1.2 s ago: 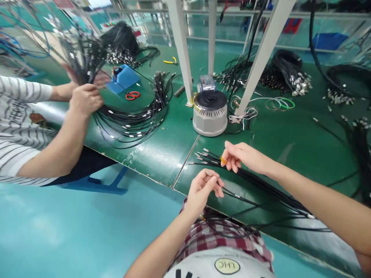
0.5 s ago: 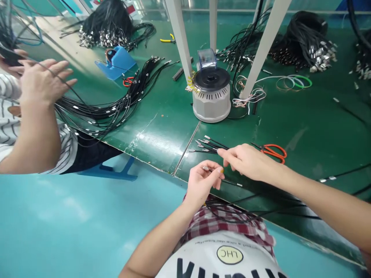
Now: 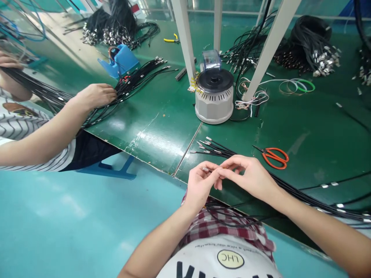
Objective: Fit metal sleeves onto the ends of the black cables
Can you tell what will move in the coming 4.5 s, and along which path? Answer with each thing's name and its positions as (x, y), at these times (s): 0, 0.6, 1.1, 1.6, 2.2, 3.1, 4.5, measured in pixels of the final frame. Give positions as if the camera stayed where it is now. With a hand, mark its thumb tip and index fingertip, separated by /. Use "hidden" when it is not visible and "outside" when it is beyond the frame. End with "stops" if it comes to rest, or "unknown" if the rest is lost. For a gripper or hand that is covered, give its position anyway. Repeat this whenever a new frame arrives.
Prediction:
left hand: (223, 169)/(220, 172) (220, 174)/(216, 161) (223, 180)/(223, 161) (225, 181)/(225, 162) (219, 172)/(226, 164) (222, 179)/(219, 182) (220, 181)/(217, 183)

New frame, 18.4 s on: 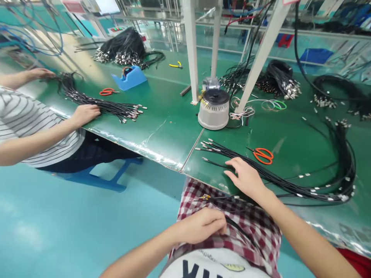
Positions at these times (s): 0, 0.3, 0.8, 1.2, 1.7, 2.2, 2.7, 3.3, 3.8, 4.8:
black cable with metal terminal: (223, 166) (255, 186) (244, 174) (238, 169) (235, 170) (228, 175) (231, 173) (228, 172) (229, 181) (233, 177)
small yellow tape piece: hidden hidden hidden hidden (200, 96) (197, 99) (199, 105) (195, 111) (219, 153) (221, 156)
left hand: (224, 224)/(225, 236) (205, 170)/(206, 169) (226, 154)/(226, 157) (218, 152)/(218, 156) (213, 154)/(214, 157) (211, 156)/(212, 160) (212, 155)/(212, 159) (211, 156)/(212, 158) (212, 152)/(215, 154) (219, 155)/(217, 158)
right hand: (229, 174)/(228, 169) (221, 165)/(224, 168) (230, 153)/(226, 155) (217, 130)/(216, 134) (203, 95)/(198, 104) (200, 104)/(198, 105) (207, 92)/(198, 106) (197, 108)/(198, 113) (213, 142)/(223, 159) (215, 162)/(219, 155)

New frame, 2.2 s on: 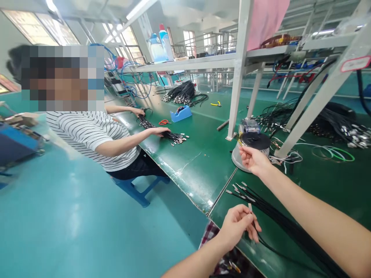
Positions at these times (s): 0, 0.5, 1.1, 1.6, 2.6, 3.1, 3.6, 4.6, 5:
black cable with metal terminal: (278, 253) (283, 254) (278, 249) (280, 265) (285, 258) (265, 250) (267, 253) (273, 243) (271, 248)
small yellow tape piece: (240, 144) (241, 149) (241, 160) (264, 214) (266, 217) (259, 219) (266, 218) (254, 208) (255, 206)
left hand: (254, 216)/(252, 217) (255, 215)/(254, 218) (254, 214)/(253, 215) (255, 210)/(257, 211) (263, 216)/(259, 217) (261, 219)/(256, 219) (256, 222)/(252, 217) (257, 214)/(251, 207) (257, 219)/(249, 205)
right hand: (243, 149)/(240, 149) (252, 140)/(240, 150) (243, 158)/(243, 163) (258, 199)/(268, 222) (258, 224)/(261, 213) (266, 224)/(262, 220) (268, 223)/(266, 216) (258, 208)/(256, 207) (258, 211)/(256, 208)

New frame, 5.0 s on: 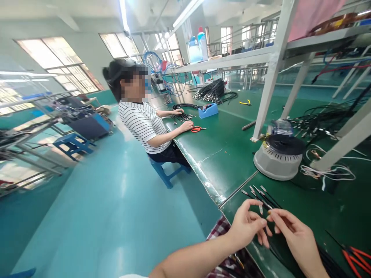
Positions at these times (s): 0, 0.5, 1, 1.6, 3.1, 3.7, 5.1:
black cable with metal terminal: (278, 256) (284, 255) (291, 249) (288, 246) stops
left hand: (268, 223)/(262, 208) (268, 223)/(264, 206) (271, 219)/(269, 203) (273, 219)/(269, 204) (272, 220)/(268, 204) (270, 211)/(268, 206) (272, 218)/(267, 205)

